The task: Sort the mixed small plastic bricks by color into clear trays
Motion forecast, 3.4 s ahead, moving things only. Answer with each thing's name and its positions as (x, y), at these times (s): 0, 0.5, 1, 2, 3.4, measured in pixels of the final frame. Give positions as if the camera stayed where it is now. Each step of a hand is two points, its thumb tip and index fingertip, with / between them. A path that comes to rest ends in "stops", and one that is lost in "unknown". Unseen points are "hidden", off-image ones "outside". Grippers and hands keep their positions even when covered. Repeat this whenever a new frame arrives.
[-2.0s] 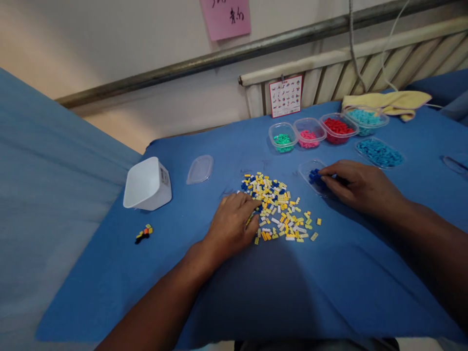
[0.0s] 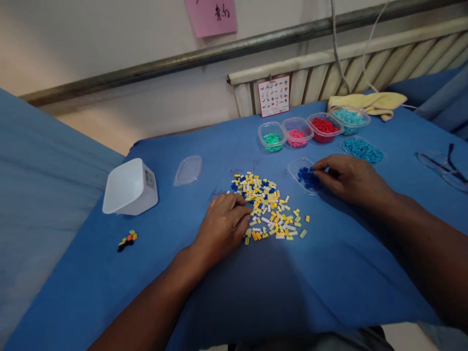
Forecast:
pile of mixed yellow, white and blue bricks: (265, 206) (265, 206) (265, 206) (257, 215) (250, 220)
left hand: (248, 214)/(252, 213) (250, 213)/(251, 214) (275, 238)/(273, 233) (244, 204)/(245, 200) (276, 250)/(274, 209)
right hand: (316, 175)/(312, 172) (301, 194)/(296, 193) (284, 237)/(280, 235) (278, 224)/(263, 219) (278, 264)/(268, 218)

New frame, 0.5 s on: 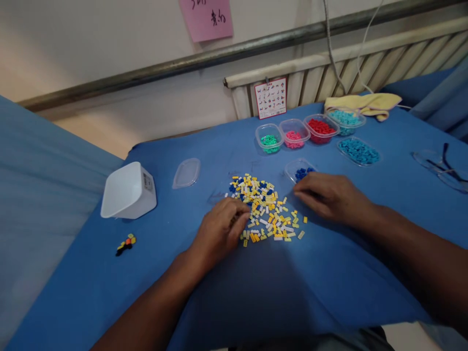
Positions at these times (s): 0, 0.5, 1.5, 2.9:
pile of mixed yellow, white and blue bricks: (262, 207) (262, 207) (254, 213) (250, 213)
left hand: (248, 215)/(249, 217) (273, 240)/(271, 235) (242, 206)/(243, 202) (274, 252)/(272, 210)
right hand: (298, 196)/(293, 195) (281, 239)/(277, 237) (275, 226)/(262, 221) (276, 266)/(266, 220)

